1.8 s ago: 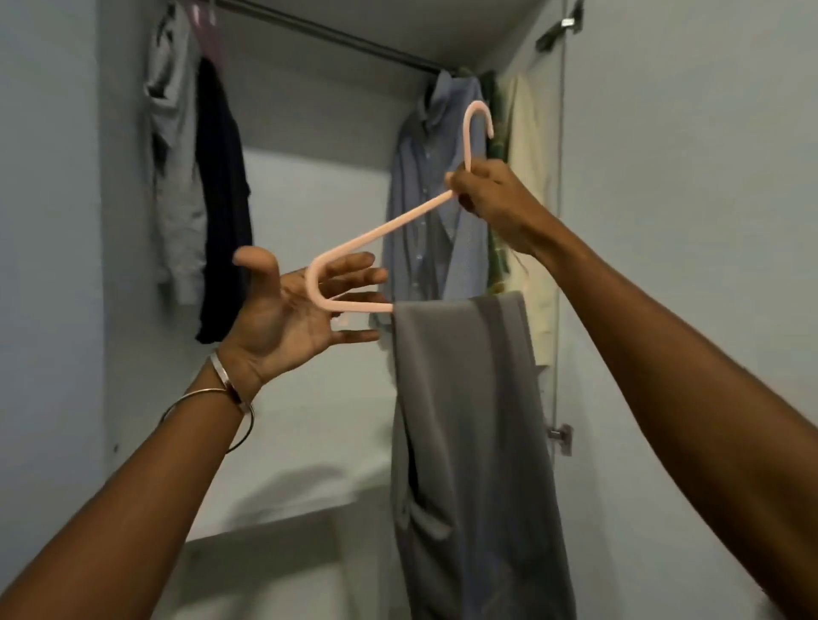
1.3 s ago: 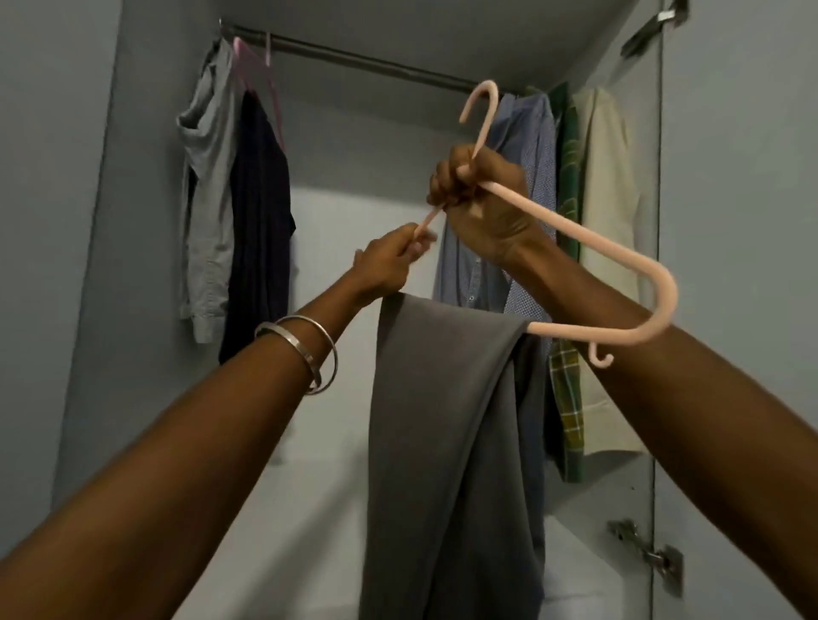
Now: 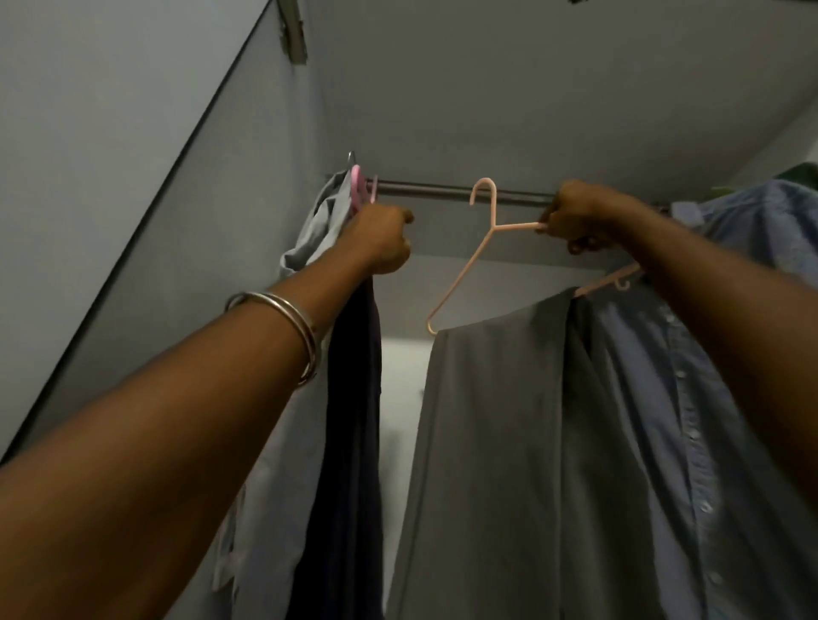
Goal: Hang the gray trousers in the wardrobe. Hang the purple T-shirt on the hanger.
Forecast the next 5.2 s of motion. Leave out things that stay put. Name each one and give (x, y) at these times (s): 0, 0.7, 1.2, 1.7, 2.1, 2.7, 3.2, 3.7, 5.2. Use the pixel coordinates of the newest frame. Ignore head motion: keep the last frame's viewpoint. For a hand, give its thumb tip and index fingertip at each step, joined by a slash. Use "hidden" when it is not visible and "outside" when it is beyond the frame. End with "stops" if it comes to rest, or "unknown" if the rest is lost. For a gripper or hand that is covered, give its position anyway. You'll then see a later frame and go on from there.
gray trousers: (518, 460) (407, 412) (445, 488) (505, 433) hidden hidden hidden hidden hidden
peach plastic hanger: (509, 258) (419, 240) (427, 216) (567, 286) hidden hidden hidden hidden hidden
left hand: (401, 240)/(406, 210) (376, 212)/(381, 195) (362, 255)/(378, 240) (518, 539)/(543, 505) unknown
right hand: (547, 224)/(550, 233) (434, 209)/(420, 212) (438, 161)/(412, 185) (798, 487)/(684, 499) unknown

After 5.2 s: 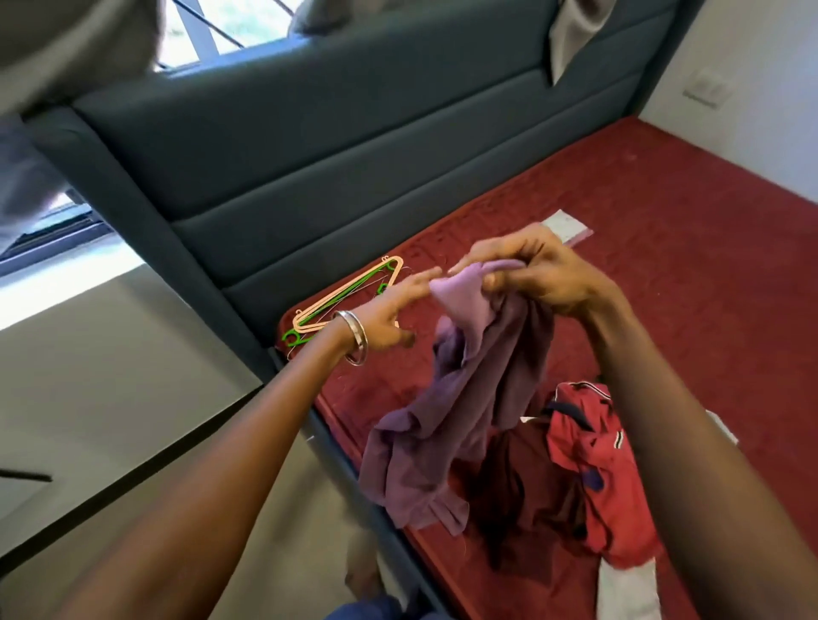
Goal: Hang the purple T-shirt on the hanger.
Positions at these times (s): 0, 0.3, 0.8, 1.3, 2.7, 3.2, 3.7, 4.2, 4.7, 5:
purple collared T-shirt: (454, 396) (461, 340) (428, 308) (436, 375) (447, 455) (447, 455) (447, 455) (447, 455) (441, 461) (438, 463)
peach plastic hanger: (348, 291) hidden hidden hidden hidden (330, 293) (425, 308) (472, 313) (448, 281) (428, 311)
left hand: (413, 338)/(439, 282) (408, 309)/(401, 304) (293, 200)/(305, 184) (289, 266)/(301, 266) unknown
right hand: (474, 286)/(451, 259) (534, 137)/(516, 128) (600, 153)/(585, 152) (607, 322)/(572, 295) (456, 356)/(450, 357) (461, 345)/(455, 343) (439, 283)/(435, 288) (489, 291)/(488, 284) (474, 272)/(473, 267) (451, 289)/(449, 287)

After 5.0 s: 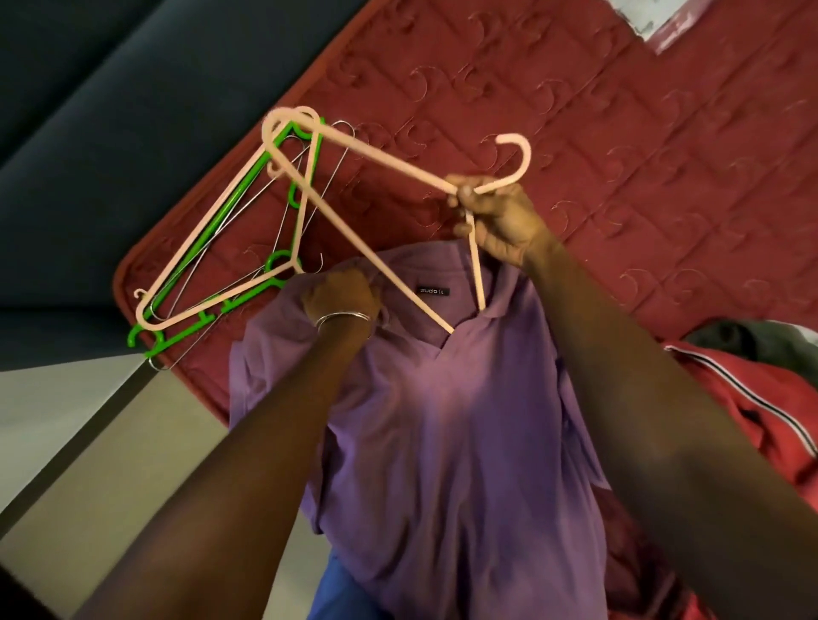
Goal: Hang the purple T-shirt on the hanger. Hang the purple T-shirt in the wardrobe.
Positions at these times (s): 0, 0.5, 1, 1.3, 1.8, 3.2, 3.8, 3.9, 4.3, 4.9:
purple collared T-shirt: (441, 428) (457, 431) (452, 433) (446, 418) (471, 390) hidden hidden hidden hidden hidden
peach plastic hanger: (403, 224) (468, 285) (480, 313) (467, 247) (493, 183) hidden hidden hidden hidden hidden
left hand: (373, 280)/(353, 281) (331, 263)/(331, 289) (347, 251)/(330, 275) (408, 234)/(384, 268) (353, 231)/(341, 201) unknown
right hand: (449, 192)/(443, 185) (516, 260)/(495, 252) (497, 310)/(485, 297) (476, 212)/(486, 206) (516, 116)/(523, 120) unknown

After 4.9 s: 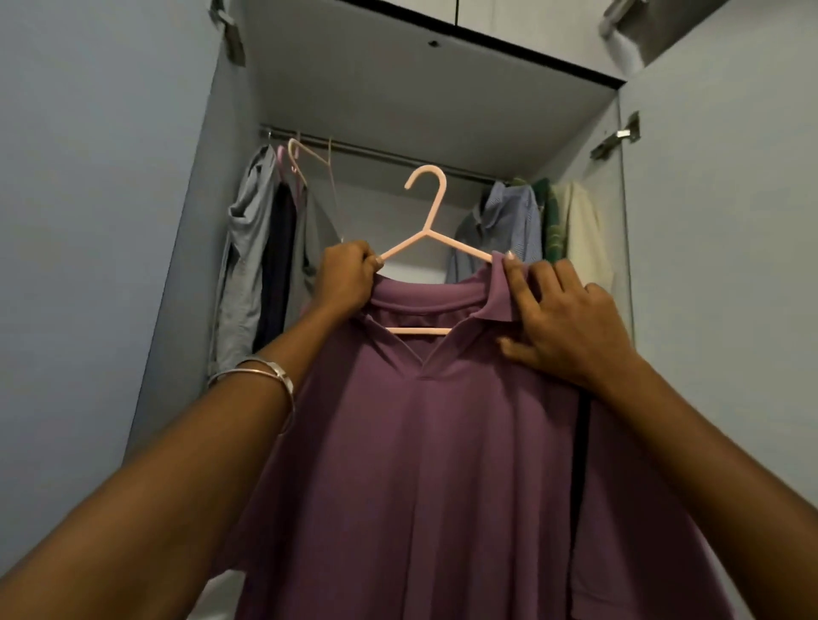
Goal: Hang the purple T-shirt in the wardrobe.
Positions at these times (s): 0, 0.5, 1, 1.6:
purple collared T-shirt: (428, 460) (454, 361) (412, 309) (398, 337)
peach plastic hanger: (426, 275) (430, 227) (403, 199) (394, 205)
left hand: (376, 256)/(371, 266) (359, 269)/(359, 236) (369, 238)/(370, 215) (377, 279)/(378, 261)
right hand: (500, 334)/(523, 259) (456, 252)/(473, 199) (412, 223)/(423, 193) (416, 217)/(418, 181)

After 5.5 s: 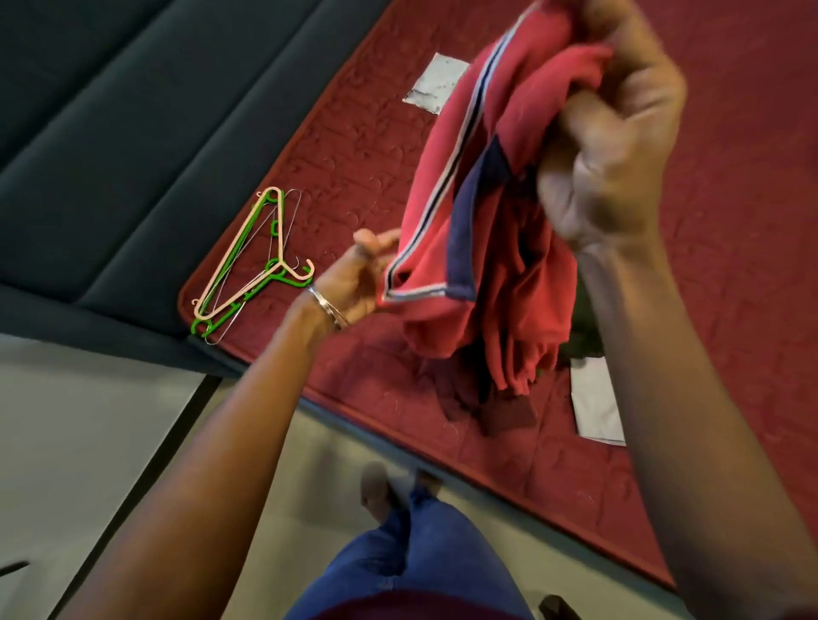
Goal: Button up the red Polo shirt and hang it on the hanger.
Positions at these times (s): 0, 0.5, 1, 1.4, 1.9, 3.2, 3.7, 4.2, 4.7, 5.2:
red polo shirt: (492, 217) (597, 301) (768, 476) (658, 432) (655, 411) (677, 440) (674, 435) (671, 431) (656, 437) (634, 429)
left hand: (398, 243)/(432, 243) (464, 202)/(470, 191) (807, 281)/(774, 266) (591, 413)/(600, 417) (614, 565)/(604, 499) (541, 445)/(534, 445) unknown

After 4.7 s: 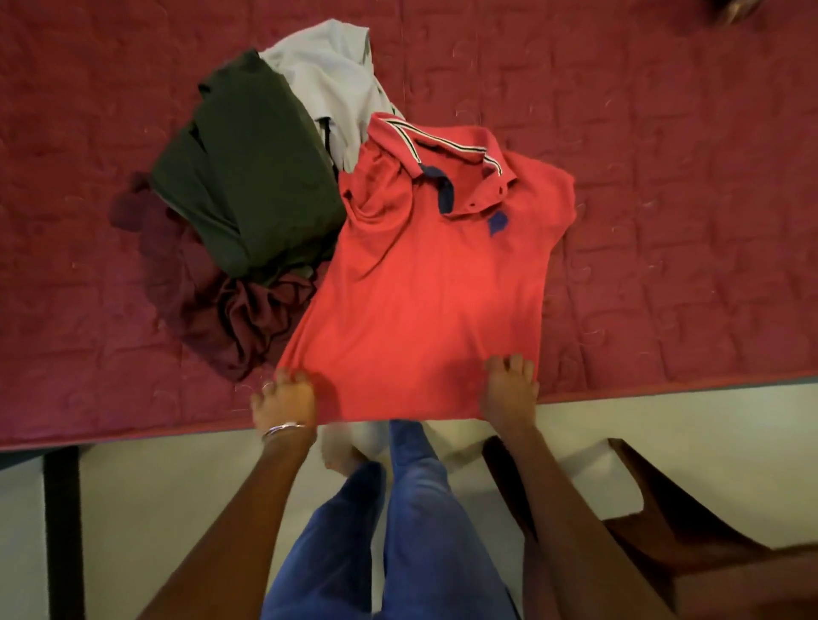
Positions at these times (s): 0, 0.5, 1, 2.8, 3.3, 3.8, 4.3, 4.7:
red polo shirt: (435, 281) (414, 284) (414, 284) (414, 284) (423, 280) (431, 276) (429, 271) (439, 259)
peach plastic hanger: outside outside outside (326, 232) (372, 197) (412, 166) (466, 201) (464, 148)
left hand: (296, 392)/(296, 377) (318, 356)/(323, 344) (38, 397)/(50, 386) (190, 190)/(200, 183) unknown
right hand: (490, 386)/(491, 367) (426, 324)/(429, 317) (104, 297)/(110, 299) (297, 111)/(294, 117) unknown

